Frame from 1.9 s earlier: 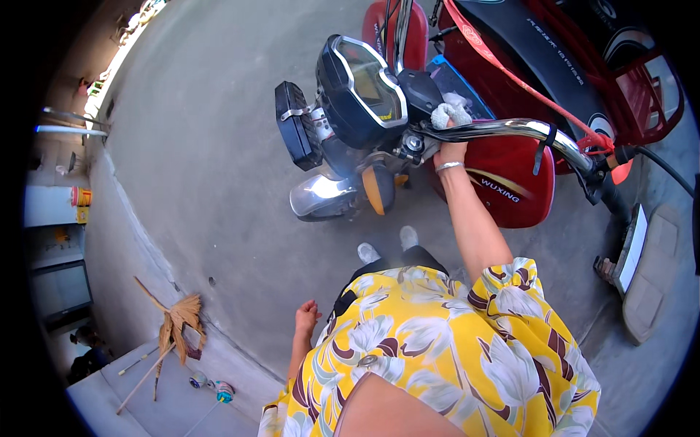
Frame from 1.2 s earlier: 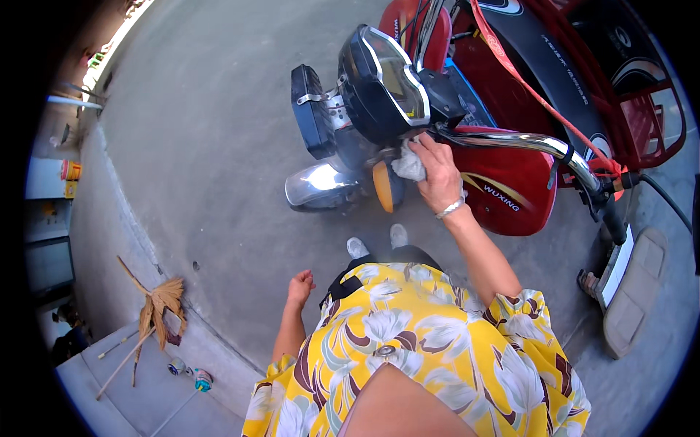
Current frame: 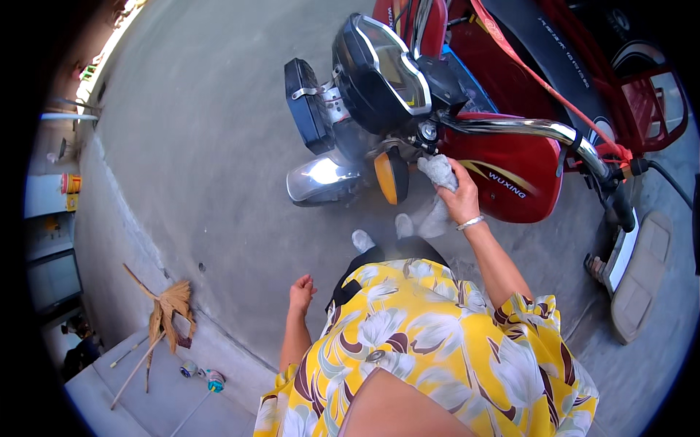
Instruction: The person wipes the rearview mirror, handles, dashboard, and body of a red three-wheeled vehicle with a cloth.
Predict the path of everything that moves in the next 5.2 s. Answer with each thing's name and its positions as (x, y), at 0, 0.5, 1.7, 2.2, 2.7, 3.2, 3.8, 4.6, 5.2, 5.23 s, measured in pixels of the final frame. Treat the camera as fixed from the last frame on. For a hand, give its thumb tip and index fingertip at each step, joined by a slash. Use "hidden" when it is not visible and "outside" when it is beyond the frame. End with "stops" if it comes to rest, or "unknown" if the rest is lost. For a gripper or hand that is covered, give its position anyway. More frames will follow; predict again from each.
light gray cleaning cloth: (437, 180) (470, 168) (464, 193) (446, 196) (441, 151) (442, 151) (459, 165) (444, 168) (441, 86) (440, 83)
left hand: (311, 282)/(309, 276) (310, 282)/(308, 276) (458, 207)/(458, 198) (421, 159)/(427, 155) (411, 137)/(399, 124) (405, 132)/(395, 125) (440, 142)/(429, 123) (414, 161)/(418, 138) (361, 220)/(361, 191) (355, 226)/(353, 197)
right hand: (435, 188)/(440, 162) (463, 165)/(474, 145) (483, 205)/(485, 183) (456, 224)/(434, 195) (434, 133)/(433, 126) (432, 129)/(438, 125) (449, 143)/(443, 137) (453, 173)/(444, 159) (438, 83)/(435, 66) (433, 76)/(431, 60)

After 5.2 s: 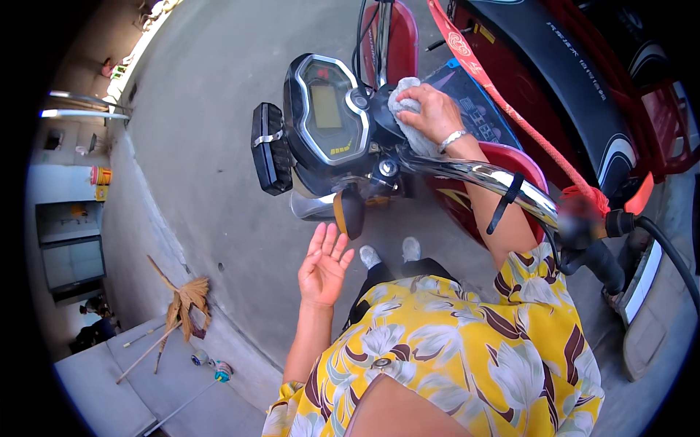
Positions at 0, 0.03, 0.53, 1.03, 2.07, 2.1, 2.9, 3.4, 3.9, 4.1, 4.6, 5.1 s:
light gray cleaning cloth: (409, 115) (409, 111) (410, 107) (378, 215) (394, 223) (395, 226) (406, 209) (374, 209) (382, 202) (396, 220) (371, 250) (306, 253)
left hand: (319, 252)/(324, 224) (314, 257)/(318, 229) (316, 271)/(318, 250) (308, 276)/(310, 260) (303, 278)/(305, 268) (303, 279)/(305, 269) (314, 296)/(313, 286) (318, 306)/(318, 296) (346, 289)/(346, 279) (348, 291)/(347, 282) (348, 260)/(365, 255) (317, 256)/(326, 247)
right hand: (405, 112)/(403, 93) (401, 104)/(399, 86) (424, 129)/(416, 115) (382, 182)/(384, 163) (400, 219)/(393, 204) (399, 210)/(393, 192) (380, 207)/(366, 191) (380, 209)/(370, 190) (388, 215)/(376, 200) (401, 216)/(391, 201) (368, 262)/(353, 254) (327, 274)/(310, 270)

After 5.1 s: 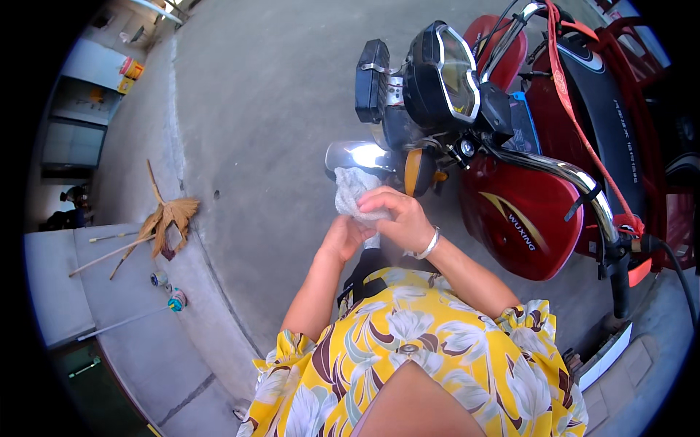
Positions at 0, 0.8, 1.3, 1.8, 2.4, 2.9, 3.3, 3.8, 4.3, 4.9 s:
light gray cleaning cloth: (355, 194) (377, 138) (380, 137) (387, 140) (402, 120) (408, 125) (405, 136) (393, 143) (402, 138) (446, 142)
left hand: (358, 205)/(368, 200) (420, 153)/(423, 135) (403, 151)/(407, 129) (415, 147)/(413, 129) (409, 140)/(399, 123) (396, 132)/(388, 117) (382, 127)/(381, 119) (371, 124)/(367, 124) (395, 156)/(391, 130) (438, 145)/(436, 133)
right hand: (379, 220)/(366, 208) (443, 248)/(446, 227) (445, 253)/(444, 238) (455, 246)/(456, 231) (458, 232)/(456, 220) (471, 232)/(471, 221) (470, 238)/(470, 229) (472, 249)/(471, 239) (469, 266)/(471, 255) (466, 267)/(468, 257)

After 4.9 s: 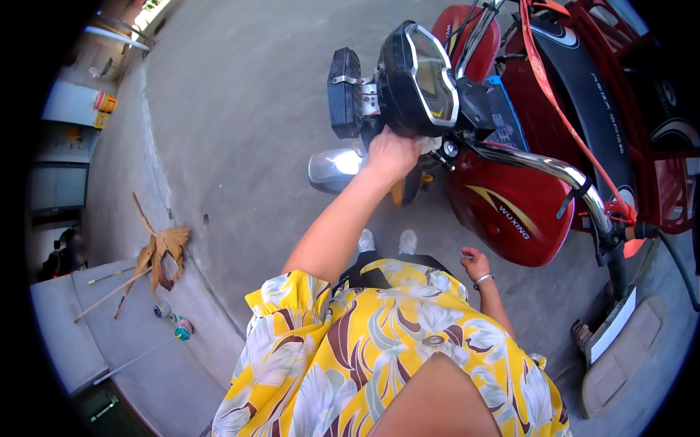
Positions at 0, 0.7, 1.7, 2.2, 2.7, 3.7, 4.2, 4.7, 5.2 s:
light gray cleaning cloth: (427, 143) (343, 207) (329, 167) (360, 180) (389, 168) (425, 152) (412, 162) (422, 156) (463, 210)
left hand: (419, 148)/(415, 135) (339, 175)/(339, 172) (327, 144)/(331, 139) (353, 160)/(358, 153) (382, 144)/(388, 121) (359, 233)/(363, 224) (328, 254)/(329, 249) (331, 256)/(329, 252) (324, 266)/(323, 262)
right hand: (462, 260)/(463, 249) (471, 273)/(472, 264) (467, 262)/(467, 252) (424, 234)/(420, 212) (410, 173)/(403, 164) (420, 169)/(428, 158) (416, 188)/(419, 173) (437, 175)/(441, 157) (475, 204)/(472, 199)

